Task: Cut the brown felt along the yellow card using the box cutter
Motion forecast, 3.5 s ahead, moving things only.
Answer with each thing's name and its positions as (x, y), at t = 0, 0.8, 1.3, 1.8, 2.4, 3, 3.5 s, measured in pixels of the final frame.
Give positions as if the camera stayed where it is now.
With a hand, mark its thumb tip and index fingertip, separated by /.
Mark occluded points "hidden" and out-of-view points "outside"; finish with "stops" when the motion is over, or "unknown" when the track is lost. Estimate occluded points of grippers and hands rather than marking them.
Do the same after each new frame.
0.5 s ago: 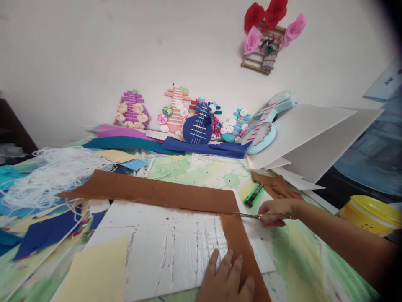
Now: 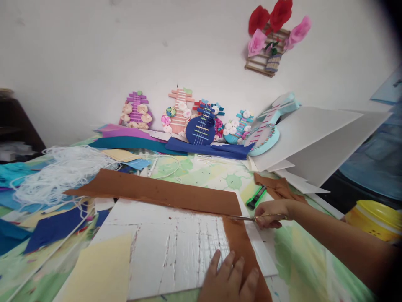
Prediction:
left hand: (248, 283)/(251, 271) (248, 285)/(252, 275) (252, 284)/(251, 276) (250, 284)/(250, 279) (250, 286)/(250, 278) (250, 285)/(251, 279) (250, 279)/(248, 280)

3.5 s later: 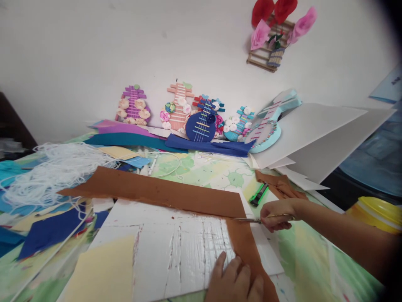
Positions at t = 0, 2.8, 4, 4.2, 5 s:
gold-handled scissors: (259, 221) hidden (236, 219) (240, 221) (215, 215)
large brown felt sheet: (167, 192) (167, 192) (178, 199) (182, 200) (184, 199)
left hand: (257, 279)/(254, 279) (223, 281)/(221, 261) (186, 211)/(186, 214) (175, 207)/(180, 210) (193, 212)/(190, 216)

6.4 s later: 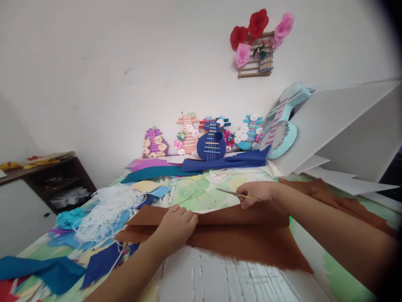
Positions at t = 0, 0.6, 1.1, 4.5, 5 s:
gold-handled scissors: (240, 195) (241, 181) (222, 202) (233, 204) (236, 210)
large brown felt sheet: (214, 230) (220, 216) (214, 222) (223, 255) (222, 254)
left hand: (192, 221)/(193, 223) (193, 228)/(194, 226) (189, 247)/(192, 251) unknown
right hand: (245, 208)/(245, 203) (240, 189)/(241, 189) (230, 204)/(232, 204) (237, 211)/(240, 208) (246, 215)/(244, 214)

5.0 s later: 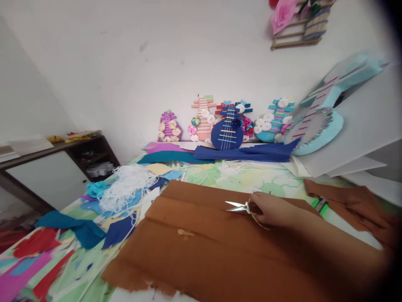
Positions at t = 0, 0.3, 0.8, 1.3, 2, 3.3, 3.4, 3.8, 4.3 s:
gold-handled scissors: (247, 207) (249, 212) (255, 178) (251, 167) (265, 260) (227, 189) (226, 189) (214, 212) (202, 250)
large brown felt sheet: (226, 247) (231, 242) (237, 229) (231, 237) (235, 250) (228, 239) (228, 237) (217, 257) (229, 258)
pale yellow card: hidden hidden (208, 261) (190, 230) (171, 196) (160, 196) outside outside (110, 271)
right hand: (258, 215)/(255, 213) (256, 212)/(255, 214) (262, 183)/(260, 184) (253, 170)/(253, 171) (269, 289)/(266, 264) (223, 198)/(234, 200) (222, 197)/(232, 198) (215, 228)/(225, 217) (207, 277)/(208, 235)

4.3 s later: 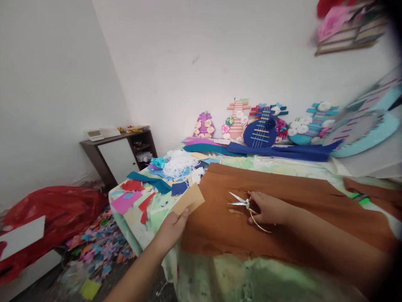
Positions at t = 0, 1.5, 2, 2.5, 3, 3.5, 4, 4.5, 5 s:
gold-handled scissors: (247, 204) (319, 212) (325, 218) (326, 216) stops
large brown felt sheet: (270, 210) (304, 229) (306, 230) (299, 227) stops
pale yellow card: (189, 200) (245, 253) (257, 263) (179, 196) (200, 196) (238, 209) (231, 215) stops
left hand: (189, 208)/(193, 203) (235, 252)/(243, 240) (238, 258)/(247, 253) (185, 196)/(181, 195) (203, 194)/(198, 189) (222, 225)/(222, 214) (220, 240)/(216, 213) stops
right hand: (250, 223)/(247, 201) (312, 215)/(322, 217) (322, 223)/(332, 226) unknown

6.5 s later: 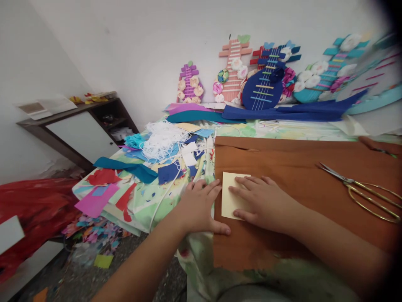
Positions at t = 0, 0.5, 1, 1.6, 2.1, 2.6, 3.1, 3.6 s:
left hand: (231, 235)/(223, 187) (231, 236)/(223, 188) (231, 236)/(223, 188) (232, 234)/(223, 188) (231, 235)/(223, 188) (231, 234)/(223, 188) (231, 235)/(227, 188) (234, 216)/(229, 189)

